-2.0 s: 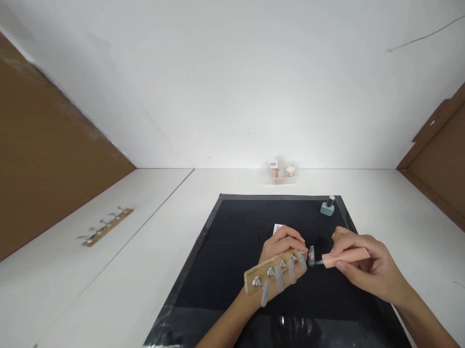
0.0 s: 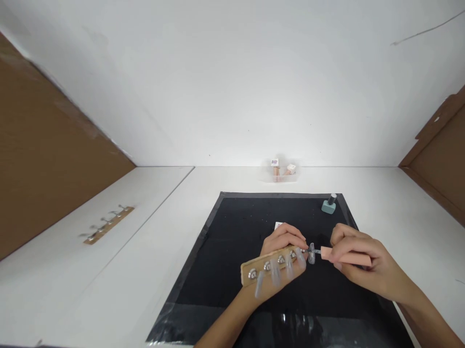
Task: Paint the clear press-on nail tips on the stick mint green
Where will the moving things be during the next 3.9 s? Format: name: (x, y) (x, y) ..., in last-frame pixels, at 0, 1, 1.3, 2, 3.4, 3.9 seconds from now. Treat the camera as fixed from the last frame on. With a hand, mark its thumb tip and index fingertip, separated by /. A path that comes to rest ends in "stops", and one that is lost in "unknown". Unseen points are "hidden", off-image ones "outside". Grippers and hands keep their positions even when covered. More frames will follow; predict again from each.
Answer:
wooden stick with clear nail tips: (275, 265) (285, 277) (285, 277) (287, 277) (321, 272) (316, 268)
polish brush with peach handle: (343, 257) (345, 239) (337, 253) (339, 247) (349, 224) (349, 223)
left hand: (305, 253)/(307, 254) (312, 260)/(315, 261) (312, 260)/(315, 261) (313, 264)/(316, 263) (340, 297)/(325, 289) (303, 274)/(295, 282)
right hand: (334, 258)/(330, 270) (334, 241)/(336, 252) (325, 262)/(328, 269) (324, 249)/(329, 258) (342, 218)/(344, 232) (343, 217)/(344, 231)

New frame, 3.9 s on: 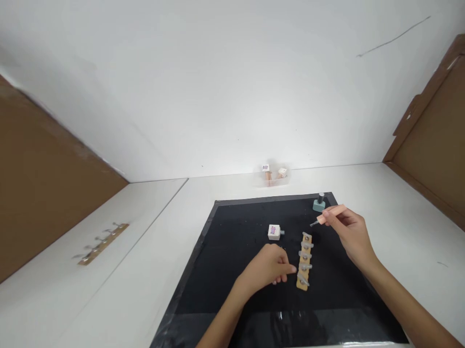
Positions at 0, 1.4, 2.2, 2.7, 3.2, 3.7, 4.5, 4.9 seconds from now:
wooden stick with clear nail tips: (305, 262) (306, 264) (306, 264) (306, 264) (306, 264) (306, 264) (315, 266) (315, 268)
polish brush with peach handle: (328, 216) (309, 254) (305, 244) (316, 231) (321, 230) (327, 220) (317, 224) (317, 225)
white square nail polish bottle: (275, 232) (272, 225) (276, 226) (271, 221) (278, 234) stops
left hand: (295, 269)/(287, 277) (266, 223)/(275, 206) (268, 226)/(278, 210) (277, 226)/(271, 213) (279, 241)/(282, 232) (289, 264)/(290, 241) (305, 264)/(302, 249) (319, 257)/(313, 253)
right hand: (322, 211)/(325, 224) (310, 254)/(296, 253) (303, 246)/(295, 243) (319, 231)/(312, 232) (323, 228)/(317, 229) (318, 222)/(316, 222) (318, 242)/(313, 228) (317, 242)/(314, 228)

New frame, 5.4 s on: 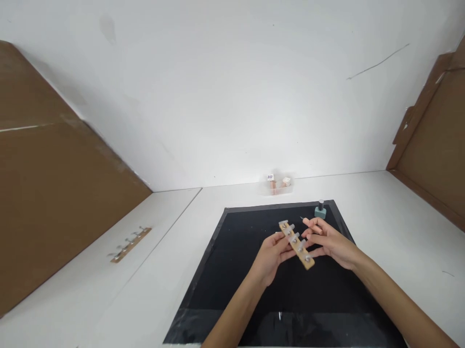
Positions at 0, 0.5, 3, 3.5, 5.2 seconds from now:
wooden stick with clear nail tips: (296, 245) (285, 228) hidden (278, 270) (278, 262)
polish brush with peach handle: (311, 226) (312, 221) (318, 238) (319, 239) (315, 234)
left hand: (296, 234)/(296, 235) (298, 238)/(293, 224) unknown
right hand: (304, 235)/(310, 231) (306, 234)/(313, 228) (312, 227)/(316, 242) (314, 232)/(317, 243) (310, 235)/(311, 239)

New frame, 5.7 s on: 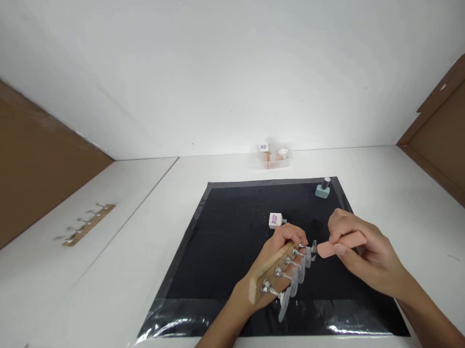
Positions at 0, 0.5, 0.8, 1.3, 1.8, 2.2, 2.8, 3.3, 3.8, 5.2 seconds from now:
wooden stick with clear nail tips: (278, 270) (278, 271) (278, 272) (279, 274) (278, 274) (278, 275) (276, 272) (268, 260) (269, 242) (276, 237)
polish brush with peach handle: (341, 244) (341, 236) (341, 237) (343, 240) (345, 236) (340, 233) (342, 235) (341, 246) (348, 249) (361, 254)
right hand: (330, 237)/(336, 252) (332, 233)/(336, 249) (331, 234)/(335, 249) (331, 234)/(335, 251) (334, 231)/(337, 246) (330, 227)/(334, 242) (330, 229)/(336, 245) (338, 249)/(335, 254) (350, 255)/(338, 249) (359, 265)/(347, 253)

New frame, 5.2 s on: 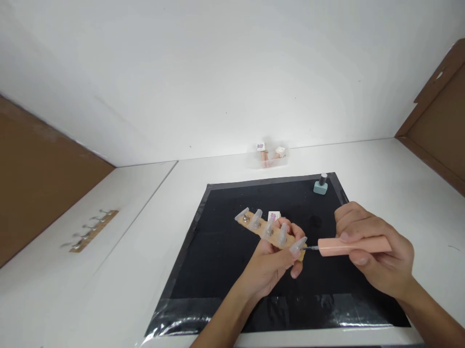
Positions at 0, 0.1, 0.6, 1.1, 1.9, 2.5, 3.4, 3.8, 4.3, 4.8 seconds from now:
wooden stick with clear nail tips: (270, 234) (271, 234) (274, 237) (274, 239) (275, 238) (275, 238) (269, 262) (277, 273) (279, 277) (279, 278)
polish brush with peach handle: (351, 246) (345, 250) (350, 236) (349, 227) (349, 230) (350, 232) (350, 239) (343, 242) stops
left hand: (307, 250)/(288, 234) (307, 251)/(289, 233) (307, 257)/(291, 240) (307, 262)/(291, 242) (308, 262)/(292, 242) (308, 261)/(293, 242) (305, 256)/(290, 247) (310, 260)/(296, 253) (306, 259)/(297, 253) (306, 260)/(297, 252)
right hand: (349, 257)/(338, 246) (345, 263)/(334, 250) (345, 233)/(341, 239) (348, 221)/(343, 231) (349, 225)/(343, 233) (350, 225)/(344, 235) (341, 235)/(341, 248) (332, 238)/(340, 255) (328, 235)/(340, 252) (326, 235)/(340, 251)

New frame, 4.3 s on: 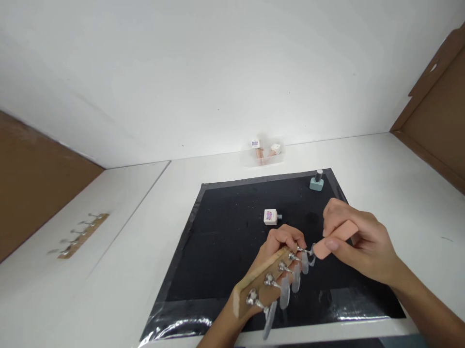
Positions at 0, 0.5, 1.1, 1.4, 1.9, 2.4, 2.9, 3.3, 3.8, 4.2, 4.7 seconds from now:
wooden stick with clear nail tips: (274, 277) (274, 279) (273, 277) (273, 277) (271, 275) (267, 271) (267, 266) (271, 252) (273, 254) (272, 257) (262, 250)
polish brush with peach handle: (334, 240) (335, 241) (339, 230) (338, 237) (338, 244) (340, 239) (336, 234) (325, 232) (327, 230) (326, 226) (327, 233)
left hand: (301, 257)/(292, 252) (301, 258)/(292, 251) (301, 256)/(292, 250) (300, 257)/(291, 251) (300, 255)/(291, 251) (298, 253)/(289, 249) (298, 250)/(287, 247) (292, 243)/(284, 240) (296, 247)/(286, 242) (295, 248)/(287, 242) (292, 243)/(281, 240)
right hand: (323, 233)/(334, 250) (320, 233)/(334, 250) (321, 229)/(335, 247) (325, 232)/(335, 248) (329, 240)/(334, 251) (330, 237)/(333, 249) (325, 233)/(328, 244) (316, 227)/(322, 239) (316, 225)/(322, 239) (317, 226)/(323, 238) (323, 230)/(321, 235)

